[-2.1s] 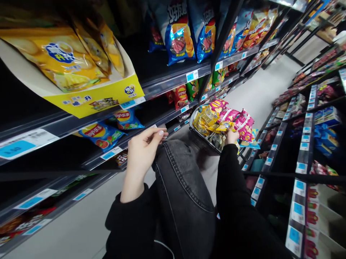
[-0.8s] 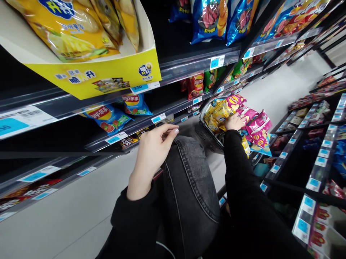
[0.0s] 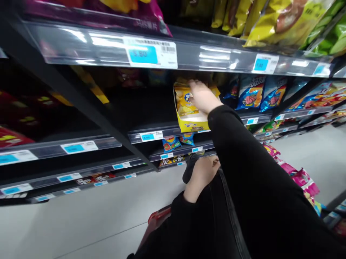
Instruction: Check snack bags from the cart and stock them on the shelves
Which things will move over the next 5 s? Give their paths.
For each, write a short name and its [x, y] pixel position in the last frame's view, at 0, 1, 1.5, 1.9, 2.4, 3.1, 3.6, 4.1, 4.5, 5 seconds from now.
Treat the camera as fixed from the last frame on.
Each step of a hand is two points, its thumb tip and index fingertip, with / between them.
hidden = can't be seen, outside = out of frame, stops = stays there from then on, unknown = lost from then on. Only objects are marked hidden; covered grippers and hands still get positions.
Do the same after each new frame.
yellow snack bag: [188, 102] [194, 96] [253, 179] [279, 204] [283, 207] [284, 214] [283, 216] [277, 213] [286, 216] [284, 217]
left hand: [218, 163]/[221, 167] [200, 139]/[208, 140] [248, 179]/[222, 132] [276, 213]/[270, 179] [273, 212]/[279, 201] [278, 200]/[270, 208] [280, 204]/[260, 194] [274, 203]/[261, 184] [257, 182]/[237, 201] [275, 204]/[257, 187]
right hand: [190, 98]/[187, 86] [210, 99]/[204, 92] [280, 183]/[269, 169] [295, 214]/[297, 194] [304, 209]/[299, 207] [305, 210]/[297, 213] [301, 205]/[299, 202] [291, 214]/[295, 216] [307, 214]/[318, 188] [328, 211]/[297, 198]

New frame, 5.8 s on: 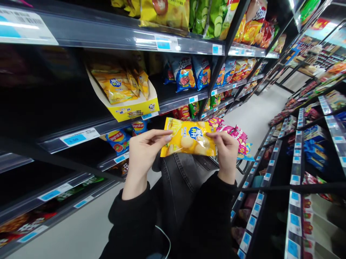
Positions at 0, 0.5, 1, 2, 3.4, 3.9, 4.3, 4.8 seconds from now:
yellow snack bag: [189, 138] [190, 131] [189, 136] [235, 142] [213, 140] hidden hidden hidden
yellow snack bag: [143, 82] [143, 82] [143, 82] [143, 82] [143, 82] [139, 84] [140, 79] [172, 136]
left hand: [170, 136]/[168, 130] [174, 138]/[171, 138] [167, 137]/[174, 134] [196, 144]/[197, 142] [197, 147]/[198, 146] unknown
right hand: [213, 136]/[208, 136] [211, 131]/[213, 125] [216, 140]/[212, 137] [232, 142]/[236, 142] [212, 141]/[212, 143] [142, 83]/[141, 78] [151, 79]/[150, 75] [184, 114]/[188, 120]

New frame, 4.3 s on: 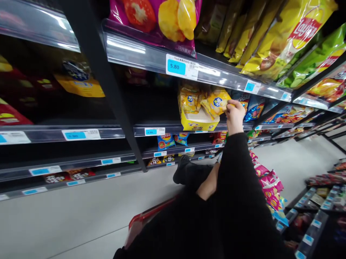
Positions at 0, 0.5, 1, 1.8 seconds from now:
yellow snack bag: [216, 103] [246, 168] [258, 174] [263, 178]
left hand: [233, 166]/[233, 163] [233, 162]/[231, 142] [258, 185]/[259, 169] [261, 176]/[262, 172]
right hand: [227, 106]/[228, 103] [278, 160]/[272, 162] [271, 185]/[273, 171] [282, 177]/[280, 183]

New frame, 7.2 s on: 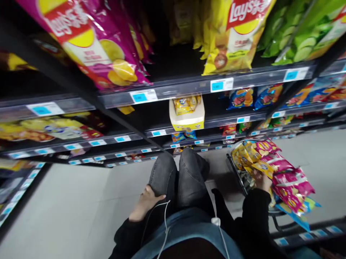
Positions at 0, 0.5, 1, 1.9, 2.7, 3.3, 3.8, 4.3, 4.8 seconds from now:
yellow snack bag: [183, 106] [185, 106] [194, 112] [190, 183] [172, 196] [174, 179] [179, 169] [179, 174] [174, 178]
left hand: [163, 194]/[148, 188] [154, 194]/[143, 187] [147, 189]/[150, 181] [169, 200]/[177, 201] [157, 211]/[164, 187] [161, 182]/[164, 174] [163, 170]/[168, 166] [165, 171]/[167, 172] [158, 170]/[155, 178]
right hand: [264, 165]/[260, 167] [190, 116]/[189, 114] [198, 109]/[196, 108] [204, 193]/[196, 175] [180, 206]/[177, 198] [181, 174]/[180, 180] [187, 173]/[185, 170] [188, 169]/[189, 172] [180, 172]/[185, 177]

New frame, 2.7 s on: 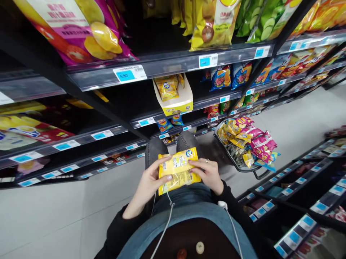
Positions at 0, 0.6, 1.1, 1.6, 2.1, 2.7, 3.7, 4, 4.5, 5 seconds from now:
yellow snack bag: [178, 170] [177, 158] [180, 149] [182, 153] [179, 156] [190, 154] [187, 159] [185, 161] [184, 156] [184, 156]
left hand: [172, 177]/[171, 160] [169, 154]/[169, 149] [168, 144]/[172, 140] [171, 144]/[172, 145] [166, 143]/[163, 151] [170, 158]/[168, 149] [168, 155]/[167, 146] [170, 164]/[171, 148] [164, 153]/[165, 156] [165, 149]/[162, 157]
right hand: [191, 169]/[187, 164] [186, 145]/[185, 150] [190, 144]/[187, 142] [190, 141]/[191, 144] [186, 142]/[190, 146] [193, 139]/[197, 143] [191, 147]/[193, 150] [187, 148]/[190, 151] [187, 148]/[189, 149] [187, 145]/[194, 149]

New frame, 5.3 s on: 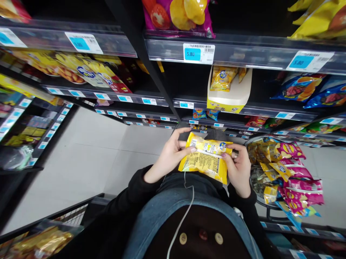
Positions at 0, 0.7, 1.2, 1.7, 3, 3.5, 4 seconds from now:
yellow snack bag: [206, 158] [204, 157] [205, 166] [211, 158] [259, 166] hidden hidden
left hand: [198, 149]/[191, 130] [193, 148]/[179, 157] [185, 165]/[190, 164] [193, 156]/[193, 161] [211, 166]/[210, 164] [203, 163]/[204, 160] [201, 161]/[202, 158]
right hand: [221, 154]/[226, 148] [217, 153]/[215, 150] [224, 158]/[214, 156] [226, 168]/[227, 168] [270, 174]/[267, 178] unknown

